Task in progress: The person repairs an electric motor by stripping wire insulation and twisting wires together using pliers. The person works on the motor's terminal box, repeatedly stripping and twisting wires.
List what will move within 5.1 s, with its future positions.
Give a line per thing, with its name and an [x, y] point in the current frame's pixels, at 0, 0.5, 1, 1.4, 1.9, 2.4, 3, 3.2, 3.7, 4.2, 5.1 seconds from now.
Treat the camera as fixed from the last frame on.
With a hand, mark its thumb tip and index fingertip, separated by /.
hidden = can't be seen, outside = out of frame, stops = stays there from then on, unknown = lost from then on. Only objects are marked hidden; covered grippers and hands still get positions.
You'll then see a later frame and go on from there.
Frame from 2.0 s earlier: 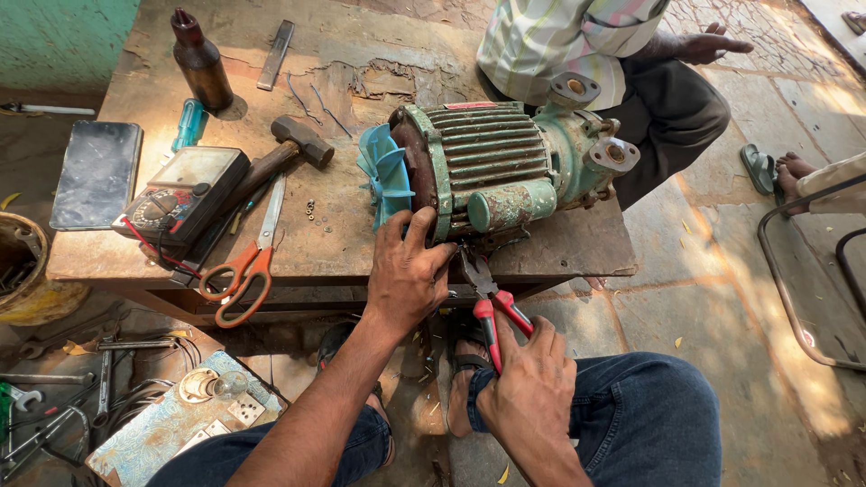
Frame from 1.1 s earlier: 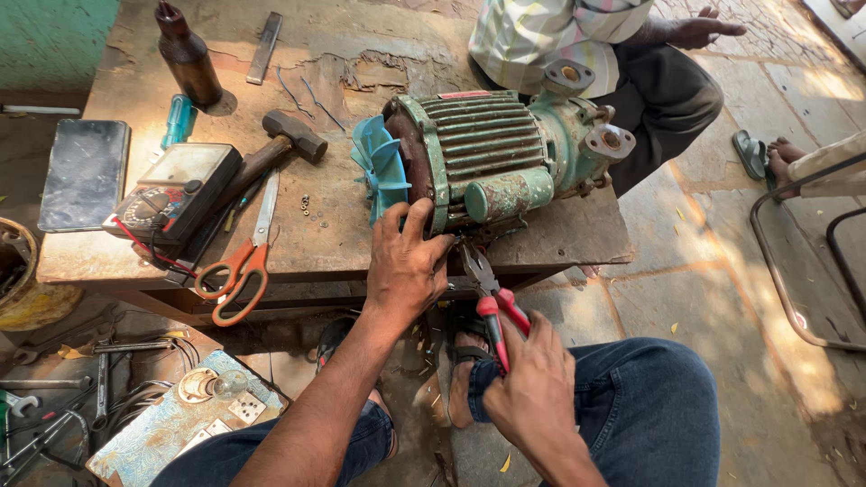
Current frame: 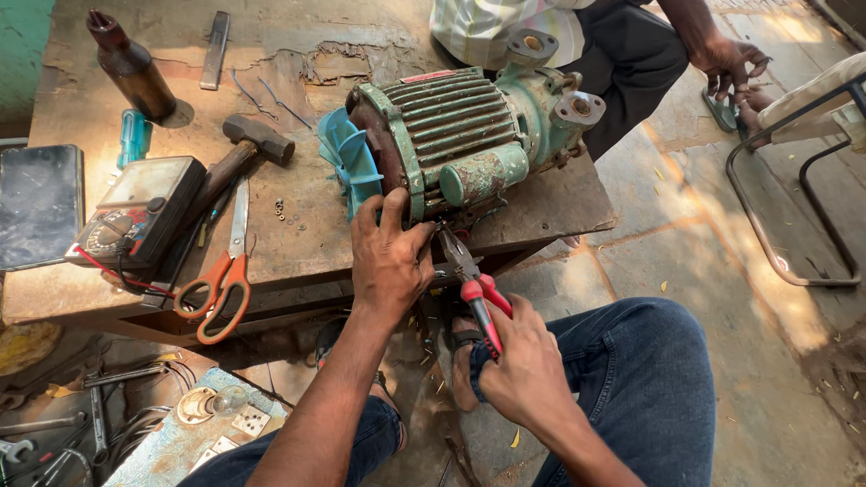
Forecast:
right hand: [496, 360]/[484, 301] [489, 355]/[494, 302] [488, 350]/[486, 285] [502, 348]/[468, 301] [495, 348]/[490, 286] [499, 346]/[479, 305] [492, 350]/[495, 289] [483, 345]/[490, 283] [497, 339]/[495, 305] [496, 352]/[490, 288] [500, 353]/[469, 329]

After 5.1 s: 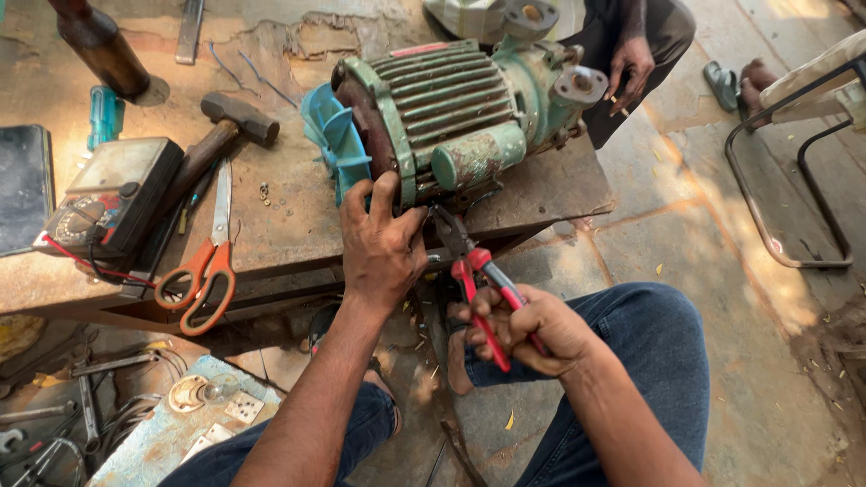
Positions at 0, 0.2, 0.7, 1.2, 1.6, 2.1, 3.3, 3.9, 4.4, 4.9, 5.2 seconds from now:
red-handled pliers: [472, 265] [469, 267] [472, 263] [472, 262] [474, 278] [554, 222] [537, 182] stops
blue motor lead wire: hidden hidden hidden hidden hidden hidden hidden [438, 248] [436, 251] [439, 244] [450, 224]
left hand: [413, 230]/[420, 212] [410, 230]/[418, 212] [415, 229]/[419, 214] [414, 226]/[418, 213] [414, 225]/[419, 213] [420, 229]/[426, 210] [431, 244]/[426, 211] [423, 234]/[421, 219] [421, 238]/[419, 225] [423, 240]/[422, 223] [429, 241]/[424, 227]
right hand: [495, 342]/[464, 318] [494, 347]/[464, 286] [473, 336]/[482, 265] [494, 333]/[479, 300] [502, 359]/[472, 295] [545, 275]/[536, 239] [438, 243]/[441, 221] [461, 247]/[436, 226] [477, 248]/[449, 244] [457, 264]/[453, 261] [477, 221]/[483, 218]

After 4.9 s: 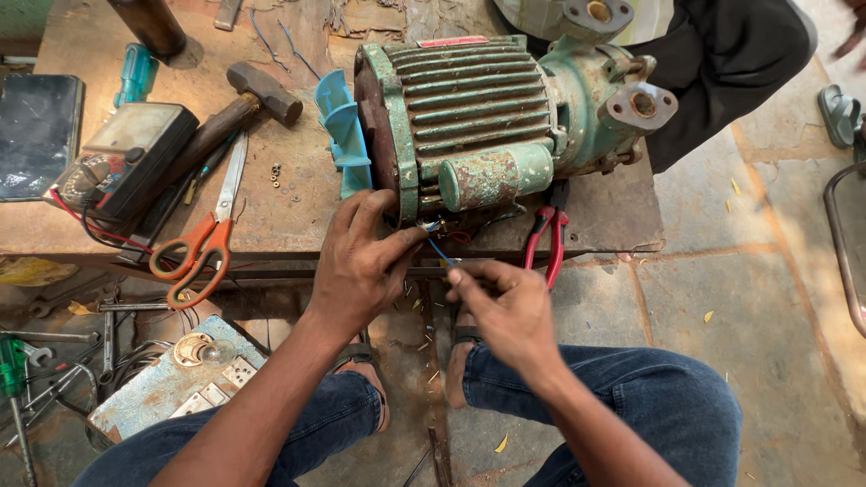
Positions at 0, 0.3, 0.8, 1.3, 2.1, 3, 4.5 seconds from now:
blue motor lead wire: [440, 253] [454, 234] [461, 235] [460, 244] [468, 228] [462, 230] [459, 225]
left hand: [420, 247]/[421, 228] [428, 248]/[423, 233] [414, 254]/[430, 235] [424, 245]/[421, 227] [419, 249]/[435, 232] [438, 239]/[426, 227] [416, 232]/[437, 226]
right hand: [456, 279]/[456, 273] [484, 236]/[495, 233] [497, 226]/[505, 222] [489, 250]/[490, 246] [500, 220]/[506, 223] [496, 220]/[499, 218] [480, 219]/[497, 227]

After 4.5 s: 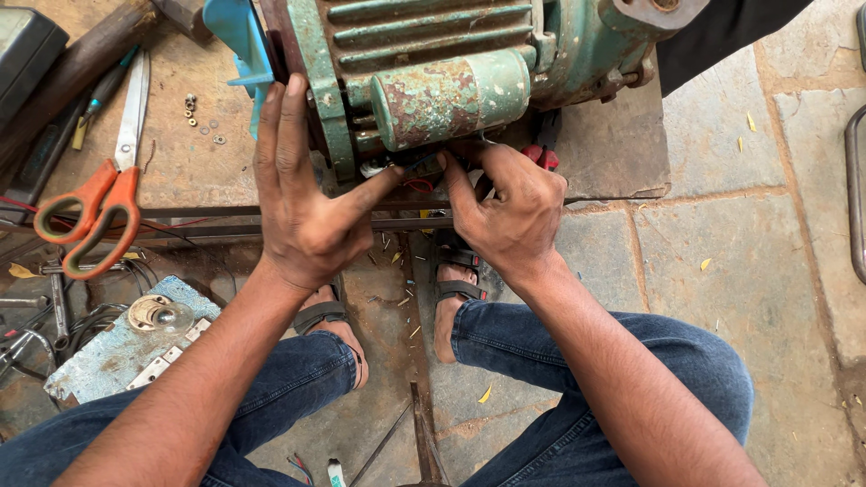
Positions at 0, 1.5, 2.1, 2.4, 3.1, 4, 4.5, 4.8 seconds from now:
red-handled pliers: [543, 156] [543, 156] [543, 156] [543, 156] [537, 163] [433, 286] [442, 304] [418, 319]
blue motor lead wire: [422, 165] [419, 177] [420, 205] [423, 209] [424, 215] [426, 216] [429, 210] [431, 207]
left hand: [366, 174]/[392, 167] [397, 199]/[403, 179] [405, 212]/[415, 185] [409, 214]/[411, 194] [395, 217]/[399, 202] [402, 221]/[402, 203] [400, 213]/[398, 202] [402, 213]/[400, 199]
right hand: [449, 157]/[471, 168] [443, 175]/[444, 163] [438, 203]/[439, 194] [449, 217]/[448, 203] [523, 196]/[558, 174] [425, 361]/[406, 273] [424, 354]/[468, 314] [394, 354]/[404, 326]

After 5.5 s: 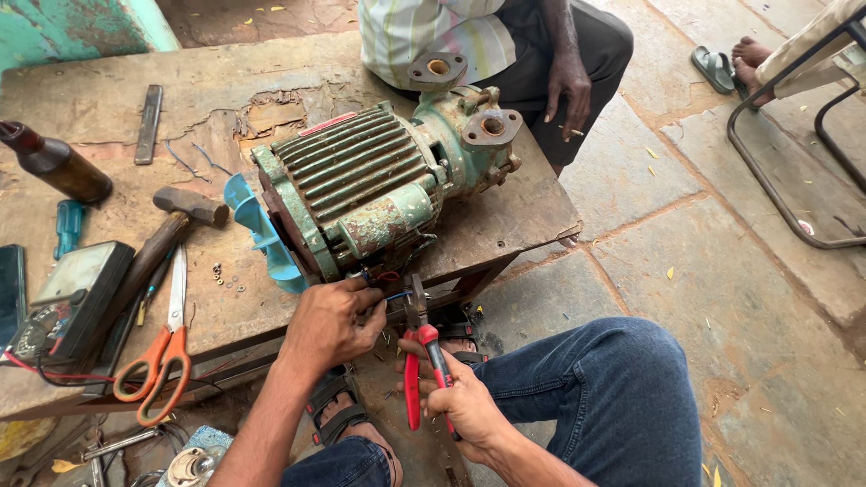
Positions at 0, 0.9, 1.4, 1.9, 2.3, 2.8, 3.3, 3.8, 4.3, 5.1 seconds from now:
red-handled pliers: [422, 338] [427, 334] [425, 337] [423, 333] [422, 331] [478, 308] [428, 342] [416, 319] stops
blue motor lead wire: [396, 295] [397, 295] [397, 296] [394, 297] [394, 298] [394, 293] [387, 288] [381, 285] [375, 284] [370, 291]
left hand: [378, 304]/[377, 298] [380, 303]/[379, 297] [378, 305]/[378, 297] [378, 306]/[379, 299] [377, 305]/[380, 297] [377, 303]/[378, 295] [374, 300]/[377, 291] [376, 300]/[377, 292] [368, 300]/[371, 294] [403, 316]/[360, 313]
right hand: [434, 409]/[406, 342] [437, 394]/[420, 380] [433, 404]/[406, 353] [433, 399]/[405, 347] [424, 382]/[407, 363] [485, 344]/[471, 327] [448, 403]/[415, 347] [431, 372]/[403, 327] [426, 371]/[395, 332] [433, 382]/[401, 344]

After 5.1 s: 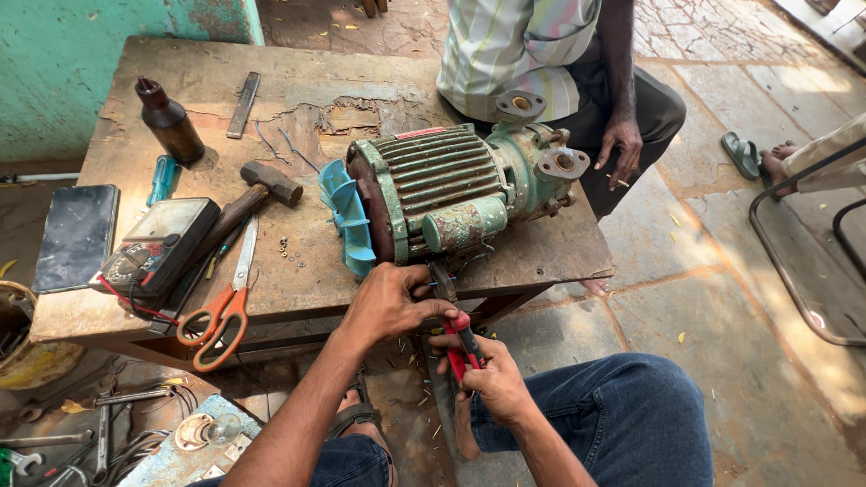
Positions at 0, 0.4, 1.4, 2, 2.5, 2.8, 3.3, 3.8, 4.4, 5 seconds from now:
red-handled pliers: [456, 323] [457, 324] [543, 259] [533, 251] stops
blue motor lead wire: [429, 284] [433, 286] [438, 301] [440, 288] [448, 273] [443, 274] [445, 269] stops
left hand: [457, 312]/[414, 303] [456, 304]/[417, 305] [421, 301]/[428, 285] [431, 296]/[433, 279] [435, 283]/[437, 269] [432, 276]/[428, 268] [428, 275]/[427, 270] [430, 278]/[429, 271] stops
right hand: [466, 382]/[438, 342] [465, 386]/[435, 340] [525, 284]/[546, 280] [451, 294]/[449, 281] [463, 269]/[465, 262] [456, 281]/[460, 274] [463, 273]/[460, 266] [461, 273]/[460, 265] [459, 258]/[465, 256] [464, 268]/[465, 259]

